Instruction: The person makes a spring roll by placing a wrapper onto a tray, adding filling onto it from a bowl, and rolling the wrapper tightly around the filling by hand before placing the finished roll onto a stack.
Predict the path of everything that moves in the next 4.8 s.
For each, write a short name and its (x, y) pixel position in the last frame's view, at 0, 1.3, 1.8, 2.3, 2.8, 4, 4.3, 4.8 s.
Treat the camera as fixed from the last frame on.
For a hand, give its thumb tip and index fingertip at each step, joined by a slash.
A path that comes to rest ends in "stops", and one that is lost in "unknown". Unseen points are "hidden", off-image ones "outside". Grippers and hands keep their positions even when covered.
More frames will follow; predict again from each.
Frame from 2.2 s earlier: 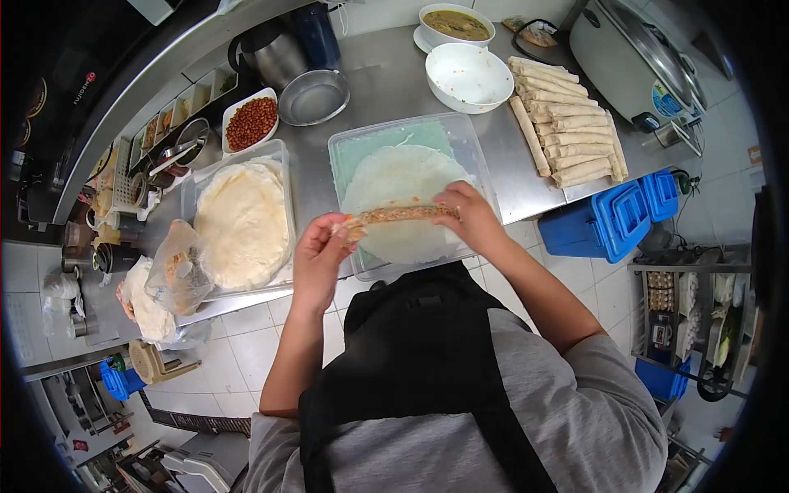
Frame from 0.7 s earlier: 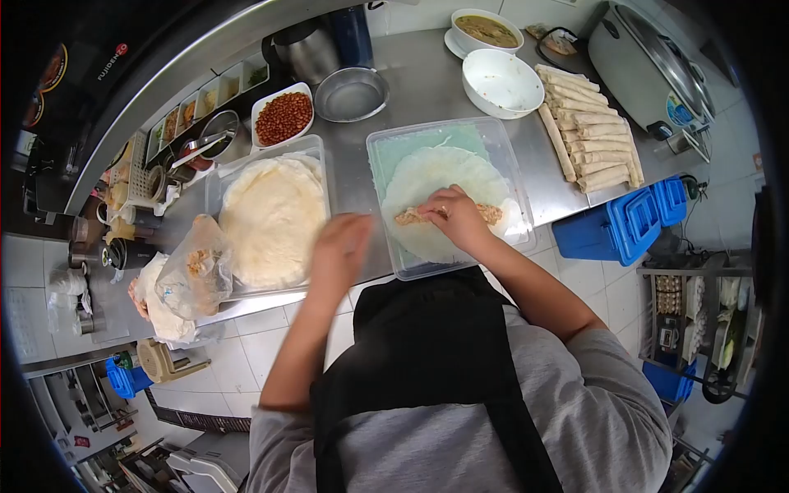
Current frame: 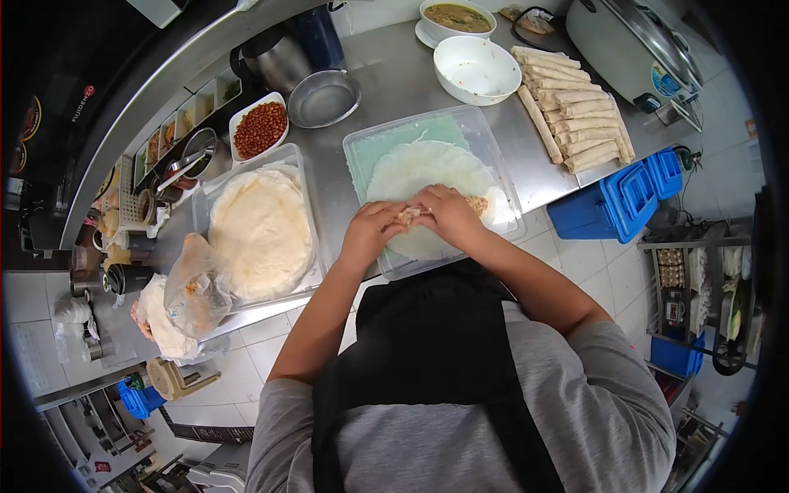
log of minced meat filling: (433, 211) (441, 210) (449, 212) (449, 211) (439, 212) (444, 212) (441, 213) (439, 207)
left hand: (403, 228)/(404, 207) (433, 222)/(430, 201) (455, 224)/(454, 200) (408, 216)/(395, 185) (383, 213)/(374, 214) (401, 233)/(411, 208) (401, 236)/(413, 197) (396, 209)/(394, 177)
right hand: (415, 223)/(413, 208) (454, 222)/(451, 207) (469, 221)/(466, 205) (490, 223)/(491, 196) (495, 203)/(500, 197) (488, 215)/(483, 187) (458, 230)/(449, 200) (414, 231)/(405, 204)

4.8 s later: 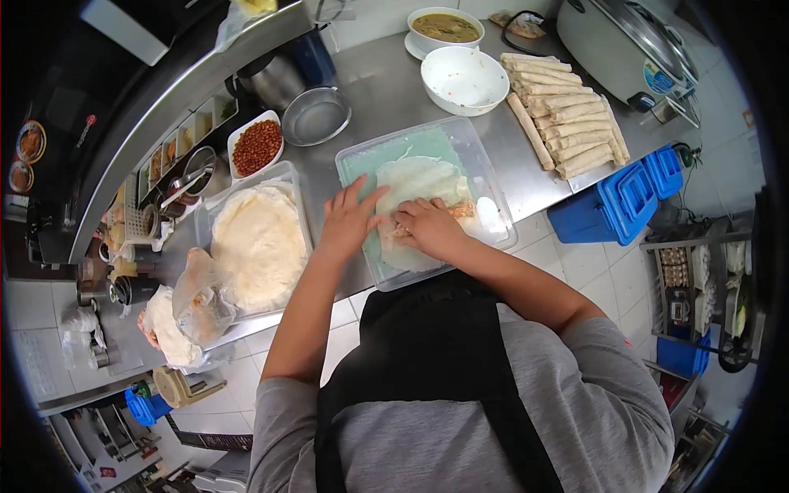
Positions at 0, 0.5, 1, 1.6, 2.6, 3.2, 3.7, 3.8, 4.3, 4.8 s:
left hand: (387, 222)/(384, 192) (377, 203)/(372, 193) (386, 243)/(384, 223) (392, 250)/(384, 229) (381, 217)/(376, 214) (438, 237)/(437, 217) (441, 254)/(442, 236) (441, 255)/(443, 237) (442, 255)/(446, 238) (429, 260)/(430, 244)
right hand: (405, 243)/(395, 218) (404, 245)/(391, 219) (407, 240)/(399, 225) (471, 224)/(466, 200) (466, 215)/(468, 213) (421, 185)/(412, 184) (421, 191)/(412, 190) (428, 186)/(418, 182) (469, 250)/(461, 233) (455, 260)/(452, 239)

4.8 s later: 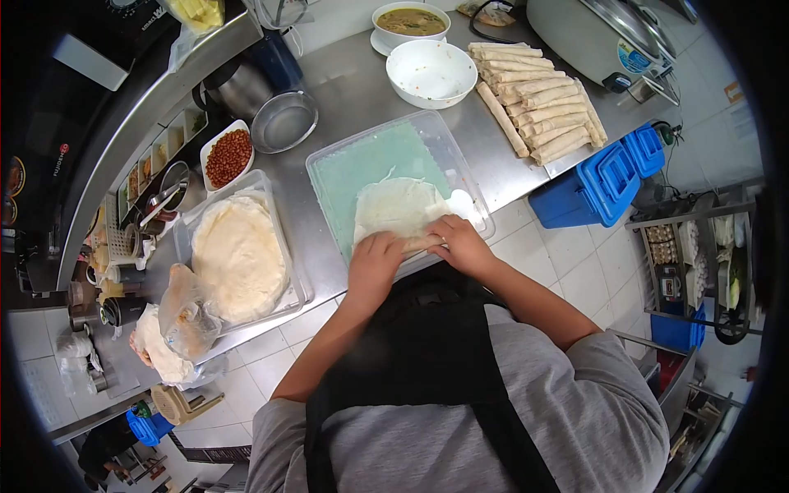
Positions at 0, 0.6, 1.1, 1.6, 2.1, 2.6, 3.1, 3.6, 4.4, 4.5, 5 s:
left hand: (405, 257)/(405, 241) (368, 267)/(362, 248) (352, 230)/(362, 220) (355, 237)/(359, 221) (387, 270)/(383, 256) (374, 272)/(368, 258) (369, 263)/(362, 256) (370, 271)/(365, 264) (429, 212)/(437, 206) (420, 204)/(427, 194) (377, 283)/(370, 270)
right hand: (432, 256)/(428, 234) (379, 266)/(368, 249) (371, 269)/(364, 256) (378, 274)/(370, 255) (396, 267)/(392, 255) (450, 255)/(443, 239) (456, 240)/(451, 230) (425, 204)/(437, 200) (459, 243)/(455, 230) stops

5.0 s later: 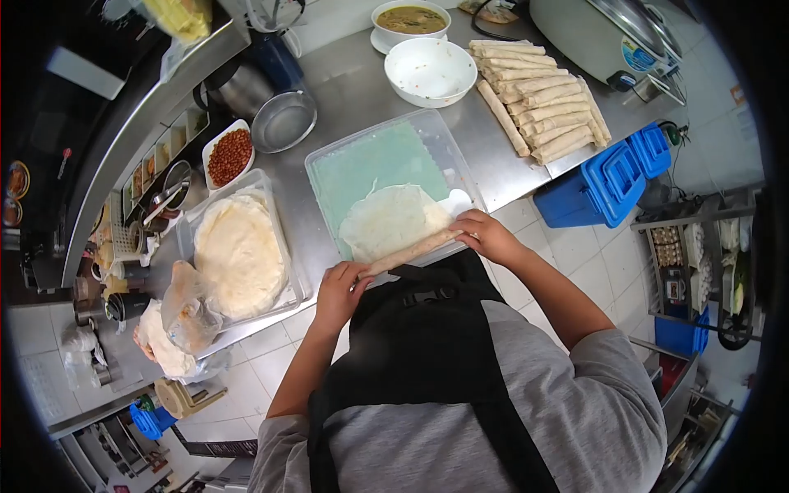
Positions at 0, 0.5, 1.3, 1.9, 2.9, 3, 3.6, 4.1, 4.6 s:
round spring roll wrapper / spring roll: (402, 237) (399, 232) (395, 228) (385, 230) (390, 221) (385, 222) (384, 228) stops
left hand: (373, 282)/(366, 269) (359, 263)/(358, 256) (350, 251)/(350, 247) (358, 257)/(352, 247) (378, 244)/(379, 221) (377, 244)/(377, 221) (362, 260)/(357, 239) stops
right hand: (458, 240)/(452, 229) (456, 225)/(449, 218) (448, 221)/(440, 216) (420, 229)/(414, 220) (408, 232)/(402, 215) (401, 224)/(396, 203) (302, 122)/(301, 145) (372, 240)/(375, 228) (362, 253)/(364, 242)

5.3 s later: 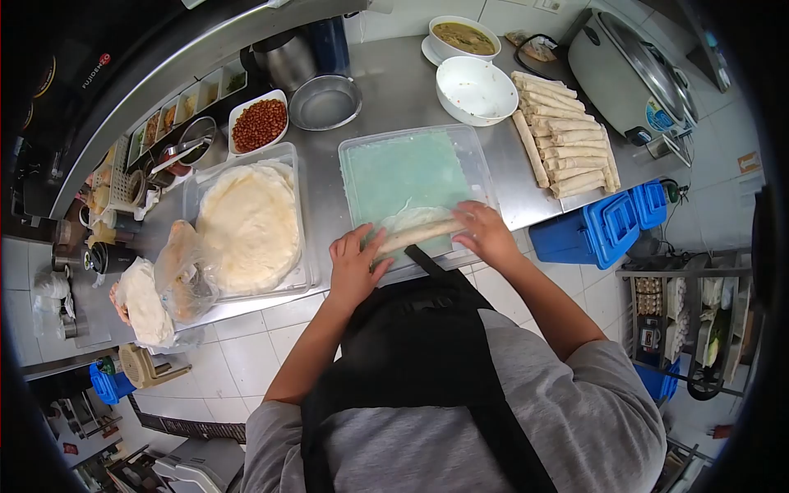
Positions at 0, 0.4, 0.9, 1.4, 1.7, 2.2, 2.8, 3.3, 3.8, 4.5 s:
round spring roll wrapper / spring roll: (419, 232) (413, 237) (411, 230) (410, 222) (408, 223) (401, 212) (424, 215) (496, 193) (570, 184) (574, 175)
left hand: (388, 258)/(386, 233) (389, 258)/(389, 242) (389, 244)/(392, 234) (383, 229)/(380, 216) (395, 239)/(394, 222) (386, 223)/(385, 207) (406, 236)/(397, 209) (522, 159)/(517, 150) (578, 106)/(580, 129) (610, 140)/(603, 151)
right hand: (457, 234)/(454, 214) (445, 238)/(437, 228) (444, 237)/(434, 224) (438, 214)/(433, 202) (435, 225)/(426, 217) (422, 218)/(415, 205) (403, 233)/(408, 208) (490, 207)/(490, 209) (586, 224)/(576, 231) (579, 202)/(568, 195)

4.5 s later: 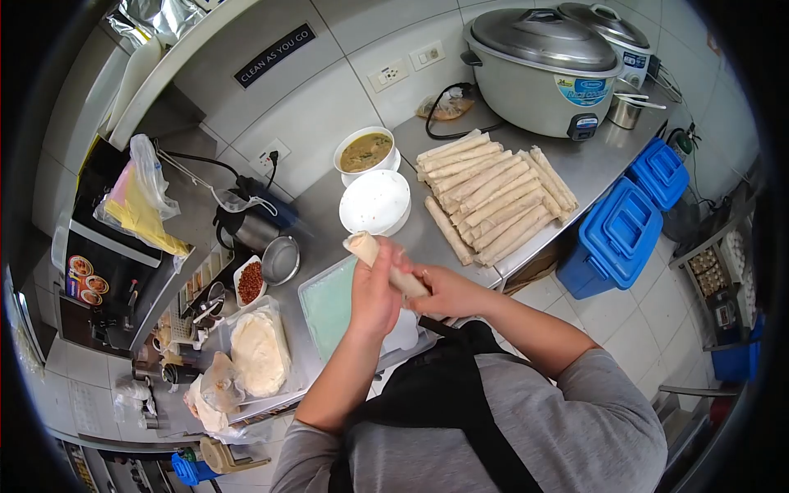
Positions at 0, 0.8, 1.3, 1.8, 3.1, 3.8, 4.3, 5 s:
round spring roll wrapper / spring roll: (399, 277) (434, 250) stops
left hand: (382, 241)/(388, 252) (340, 324)/(333, 313) (322, 379)/(325, 375) (313, 456)/(304, 449) outside (353, 446)/(350, 444) (365, 445)/(362, 444) (388, 480)/(385, 479)
right hand: (405, 303)/(403, 296) (425, 263)/(418, 243) (391, 252)/(402, 249) (399, 279)/(397, 282) (379, 326)/(379, 325) (538, 287)/(545, 256) (498, 207)/(499, 179) (426, 247)/(419, 218)

